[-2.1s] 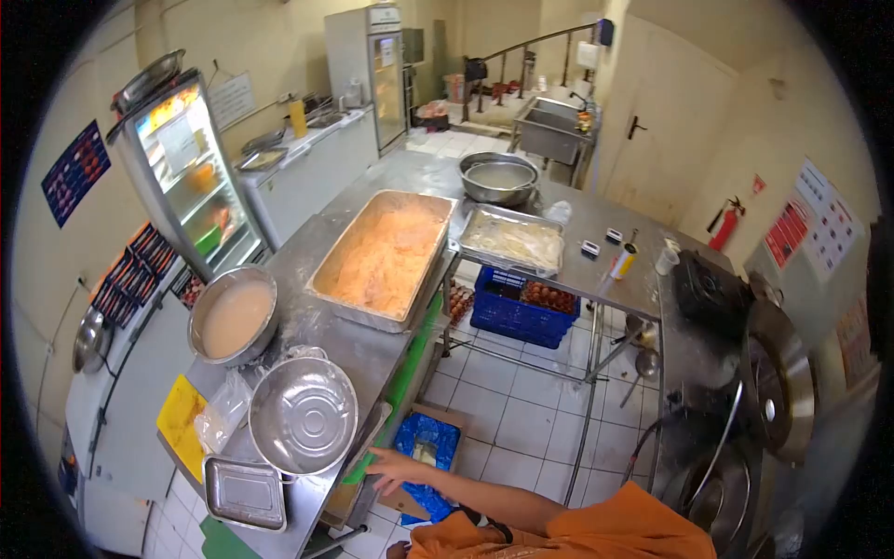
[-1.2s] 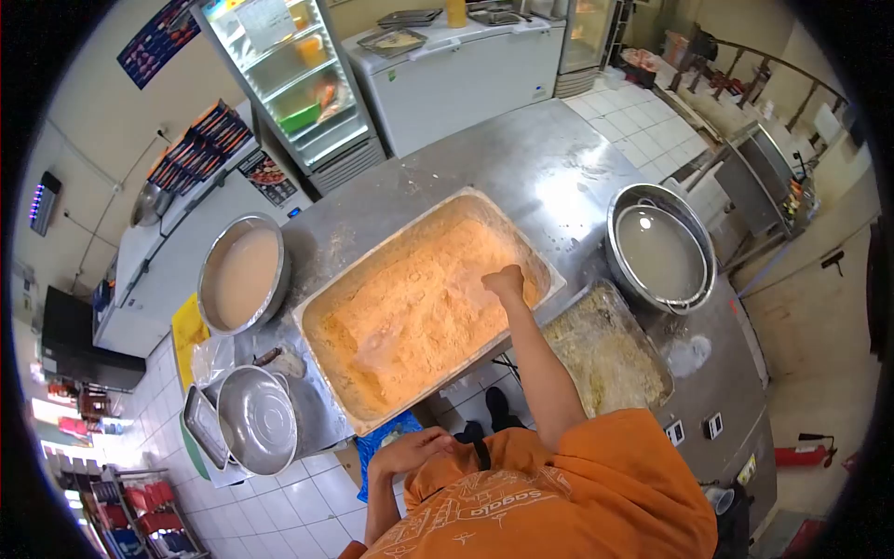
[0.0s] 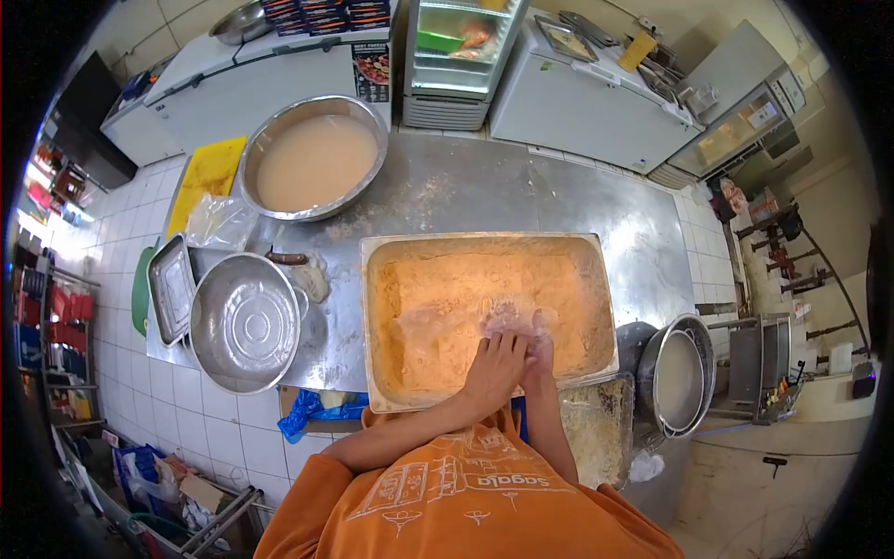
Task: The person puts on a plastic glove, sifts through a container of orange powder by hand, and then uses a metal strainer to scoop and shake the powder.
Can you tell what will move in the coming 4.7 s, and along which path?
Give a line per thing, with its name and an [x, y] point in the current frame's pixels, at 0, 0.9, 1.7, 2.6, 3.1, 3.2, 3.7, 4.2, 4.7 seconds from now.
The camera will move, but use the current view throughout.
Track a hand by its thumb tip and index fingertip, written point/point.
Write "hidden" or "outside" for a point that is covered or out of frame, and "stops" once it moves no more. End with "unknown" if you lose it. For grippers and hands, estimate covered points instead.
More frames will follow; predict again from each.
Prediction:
powder-stained plastic glove: [514, 326] [509, 333] [508, 337] [513, 339] [510, 336] [506, 337] [484, 366] [430, 329] [469, 311]
powder-stained plastic glove: [422, 327] [422, 327] [422, 327] [422, 327] [422, 327] [422, 327] [422, 327] [430, 321] [477, 302]
left hand: [518, 360]/[524, 340] [510, 371]/[513, 365] [511, 377]/[513, 369] [514, 379]/[516, 373] [518, 382]/[519, 375] [512, 369]/[512, 362] [472, 335]/[468, 330] [411, 324]/[405, 316] [335, 397]/[330, 381]
right hand: [533, 328]/[517, 327] [527, 307]/[507, 301] [539, 306]/[503, 297] [549, 310]/[511, 298] [553, 306]/[515, 289] [536, 307]/[508, 297] [497, 363]/[494, 348] [438, 334]/[432, 309] [472, 299]/[463, 285]

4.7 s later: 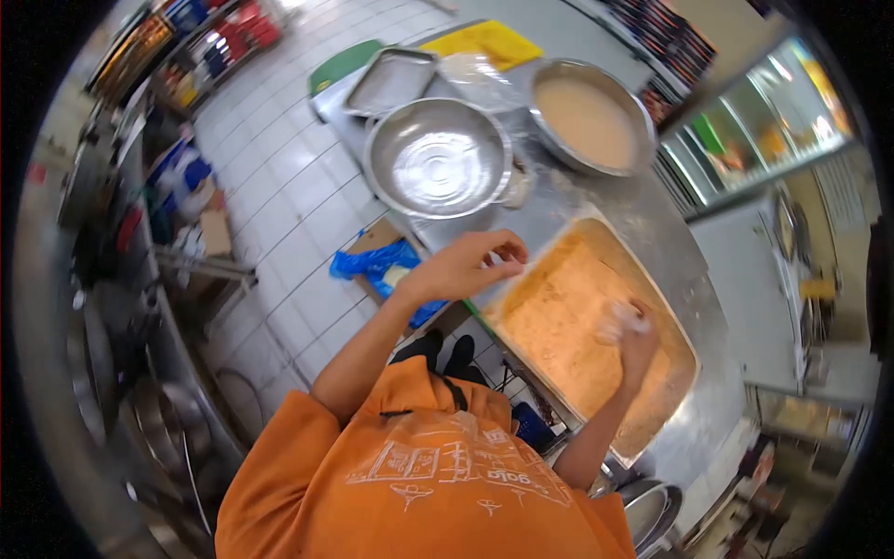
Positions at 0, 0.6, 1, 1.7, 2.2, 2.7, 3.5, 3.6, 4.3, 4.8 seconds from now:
green trash bin lid: [342, 64] [342, 64] [342, 64] [342, 64] [350, 71] [340, 46] [340, 70] stops
powder-stained plastic glove: [626, 320] [538, 282] [278, 202] [265, 101] [272, 89] [274, 93] hidden hidden hidden hidden
powder-stained plastic glove: [613, 324] [568, 278] [323, 210] [288, 125] [281, 116] [281, 118] hidden hidden hidden hidden
left hand: [516, 271]/[518, 257] [273, 318]/[277, 322] [251, 254]/[255, 259] [259, 127]/[263, 133] [329, 68]/[328, 77] [325, 29]/[323, 44] [280, 106]/[280, 109] [280, 110]/[280, 115] [298, 194]/[300, 198] [348, 260]/[348, 262]
right hand: [627, 316]/[630, 302] [547, 294]/[562, 269] [279, 197]/[286, 186] [266, 106]/[267, 96] [270, 94]/[277, 84] [273, 98]/[280, 89] [275, 134]/[275, 144] [273, 100]/[274, 110] [252, 230]/[270, 229] [252, 329]/[253, 327]

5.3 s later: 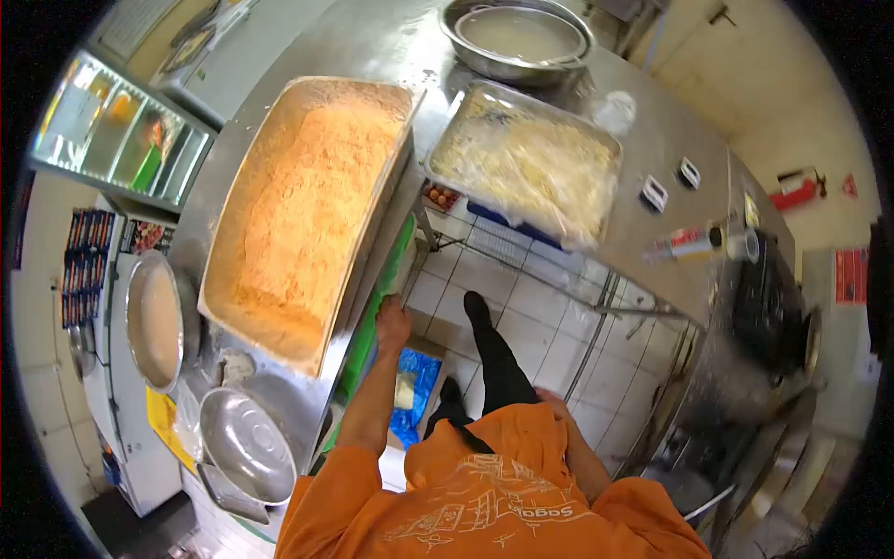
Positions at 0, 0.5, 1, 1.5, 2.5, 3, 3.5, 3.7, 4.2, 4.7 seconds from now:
left hand: [407, 306]/[398, 298] [400, 286]/[396, 280] [432, 338]/[430, 336] [385, 401]/[385, 396] [370, 448]/[355, 440] [424, 421]/[423, 413] [420, 423]/[417, 423] [433, 423]/[423, 430] [411, 432]/[404, 434] [467, 425]/[457, 421]
right hand: [540, 390]/[537, 385] [560, 308]/[558, 306] [457, 310]/[447, 296] [442, 314]/[430, 289] [424, 363]/[410, 348] [424, 422]/[404, 393] [433, 424]/[416, 410] [430, 424]/[418, 407] [457, 414]/[445, 414] [464, 379]/[446, 357]

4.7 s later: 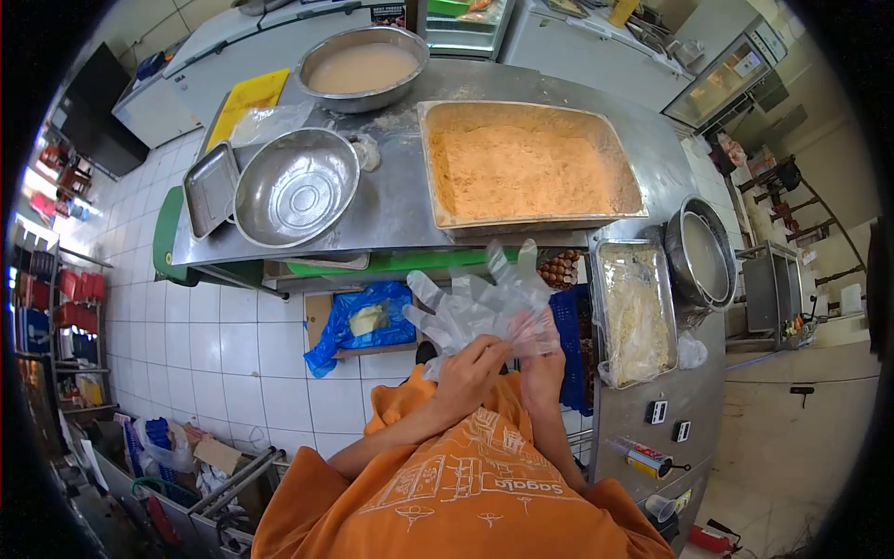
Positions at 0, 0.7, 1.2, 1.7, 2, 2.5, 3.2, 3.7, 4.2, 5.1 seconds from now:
left hand: [505, 357]/[511, 345] [517, 360]/[529, 347] [527, 364]/[524, 347] [529, 359]/[531, 350] [529, 391]/[544, 385] [486, 330]/[489, 323] [444, 358]/[445, 333] [440, 347]/[429, 306] [437, 365]/[444, 354] [457, 346]/[456, 305]
right hand: [521, 339]/[528, 318] [507, 342]/[516, 308] [584, 296]/[547, 262] [594, 308]/[564, 261] [611, 303]/[595, 263] [575, 293]/[565, 279] [479, 315]/[483, 286] [442, 339]/[447, 326] [451, 355]/[447, 341] [429, 370]/[418, 355]

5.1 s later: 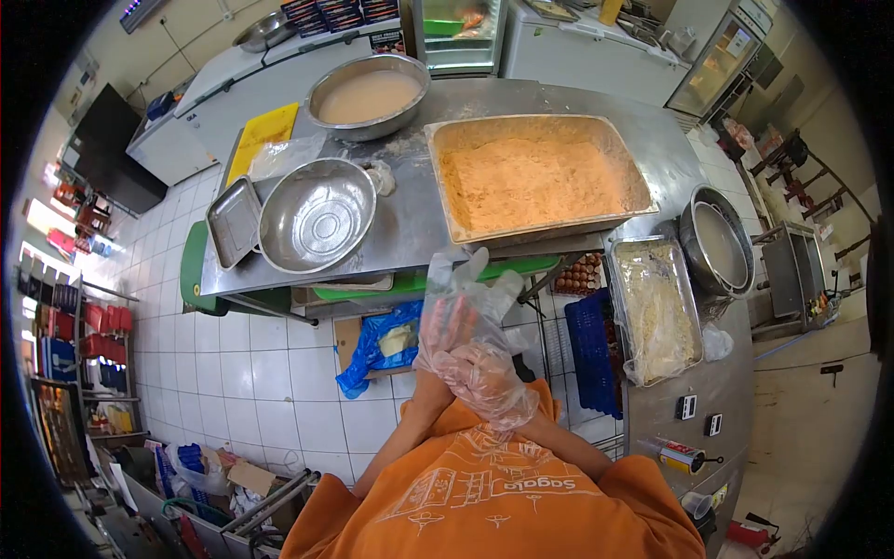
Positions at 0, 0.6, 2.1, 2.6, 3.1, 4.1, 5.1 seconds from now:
metal mesh strainer: [317, 215] [317, 215] [322, 204] [317, 167] [316, 167] [338, 142] [385, 112]
left hand: [479, 353]/[475, 313] [430, 311]/[459, 268] [321, 246]/[330, 252] [331, 240]/[332, 237] [326, 249]/[320, 258] [343, 222]/[330, 238] [368, 193]/[361, 206]
right hand: [453, 376]/[441, 363] [439, 395]/[429, 375] [589, 200]/[586, 199] [500, 186]/[493, 173] [472, 212]/[464, 207] [462, 235]/[468, 236] [492, 208]/[489, 204]

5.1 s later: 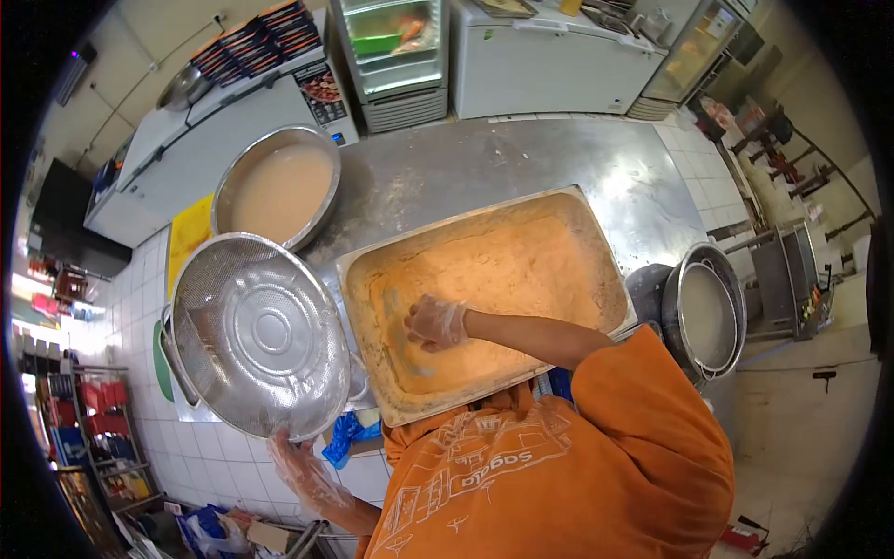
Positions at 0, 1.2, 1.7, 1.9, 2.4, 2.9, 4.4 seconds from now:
metal mesh strainer: [260, 335] [300, 318] [305, 317] [327, 315] [309, 321] [303, 330] [303, 312]
left hand: [279, 429]/[280, 420] [280, 419]/[285, 408] [285, 417]/[284, 405] [296, 409]/[293, 398] [288, 417]/[289, 409] [286, 423]/[286, 415] [284, 404]/[286, 389]
right hand: [430, 347]/[427, 338] [451, 323]/[447, 290] [489, 359]/[480, 333] [498, 320]/[500, 293] [461, 357]/[453, 349] [487, 320]/[489, 316] [483, 287]/[486, 284]

